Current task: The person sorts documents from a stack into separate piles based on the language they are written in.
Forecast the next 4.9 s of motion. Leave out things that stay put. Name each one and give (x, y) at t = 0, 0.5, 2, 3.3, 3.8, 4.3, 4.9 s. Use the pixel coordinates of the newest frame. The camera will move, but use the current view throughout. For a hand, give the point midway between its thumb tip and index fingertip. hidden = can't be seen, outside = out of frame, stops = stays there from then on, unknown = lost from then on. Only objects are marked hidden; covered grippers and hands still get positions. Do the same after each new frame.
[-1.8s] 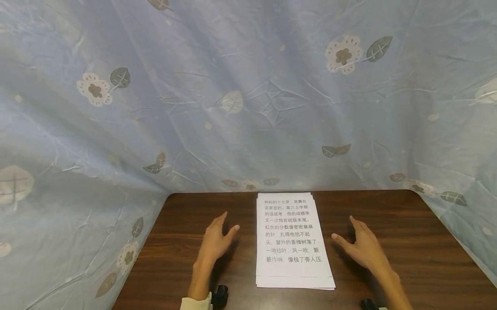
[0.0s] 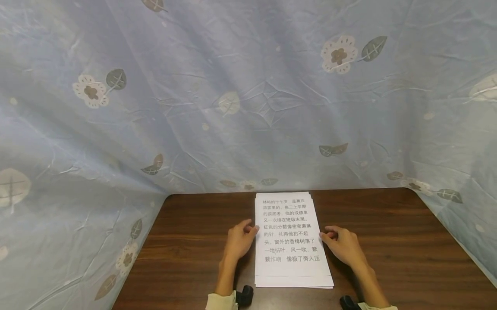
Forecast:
white sheet with Chinese text: (289, 232) (289, 233) (289, 231) (284, 228) (272, 227) (257, 231) (245, 233)
left hand: (254, 223) (257, 225) (258, 226) (253, 224) (240, 225) (227, 229) (215, 230)
right hand: (321, 231) (319, 233) (317, 234) (315, 229) (302, 231) (288, 232) (274, 233)

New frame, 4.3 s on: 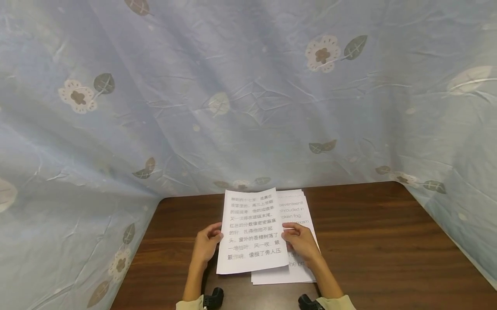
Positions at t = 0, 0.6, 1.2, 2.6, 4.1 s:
white sheet with Chinese text: (252, 229) (239, 232) (229, 235) (216, 237) (217, 239)
left hand: (222, 229) (210, 230) (200, 233) (186, 238) (186, 236)
right hand: (282, 229) (268, 230) (258, 233) (245, 237) (244, 242)

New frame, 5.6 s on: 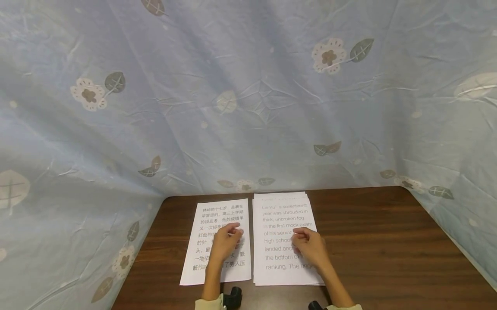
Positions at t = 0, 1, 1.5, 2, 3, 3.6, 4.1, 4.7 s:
white sheet with English text: (287, 235) (287, 235) (287, 235) (287, 235) (289, 235) (298, 236) (312, 236) (326, 236)
left hand: (241, 227) (254, 226) (255, 229) (256, 230) (258, 228) (266, 227) (278, 227) (293, 227)
right hand: (292, 234) (316, 231) (316, 234) (315, 234) (315, 231) (325, 229) (339, 230) (355, 231)

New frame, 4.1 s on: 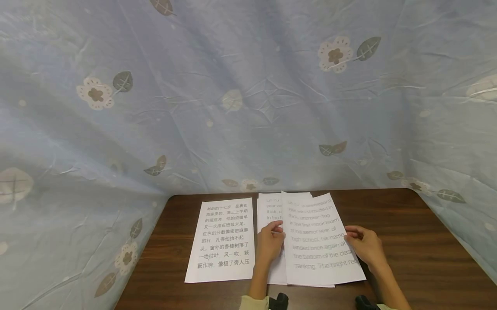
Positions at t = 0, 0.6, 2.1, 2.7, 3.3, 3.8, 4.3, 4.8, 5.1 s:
white sheet with English text: (316, 237) (331, 237) (362, 239) stops
left hand: (282, 227) (297, 228) (327, 230) (328, 230) (329, 232) (324, 229) (322, 228) (315, 228) (310, 229)
right hand: (344, 232) (360, 233) (395, 233) (396, 235) (396, 234) (400, 234) (395, 232) (383, 232) (376, 232)

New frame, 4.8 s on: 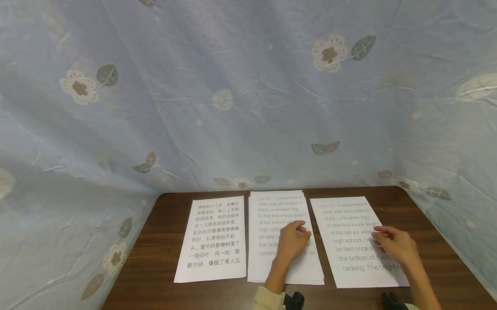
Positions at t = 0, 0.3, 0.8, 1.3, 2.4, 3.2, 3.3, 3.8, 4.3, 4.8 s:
left hand: (306, 227) (301, 228) (291, 227) (279, 225) (256, 225) (252, 228) (252, 229) (252, 230) (252, 228) (252, 225)
right hand: (373, 230) (365, 230) (353, 228) (339, 229) (312, 230) stops

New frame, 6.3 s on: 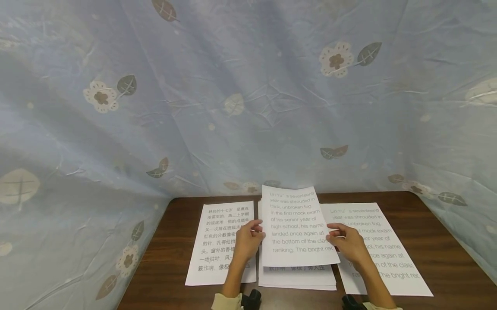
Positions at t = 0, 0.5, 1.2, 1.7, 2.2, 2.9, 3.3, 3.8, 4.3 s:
white sheet with English text: (295, 225) (305, 228) (319, 231) (328, 232) (338, 234) (351, 236) (359, 238) (369, 240) (372, 241)
left hand: (263, 226) (272, 229) (286, 230) (295, 232) (305, 235) (317, 236) (324, 237) (334, 239) (337, 241)
right hand: (326, 231) (336, 235) (351, 237) (361, 237) (372, 238) (386, 242) (393, 244) (401, 246) (407, 248)

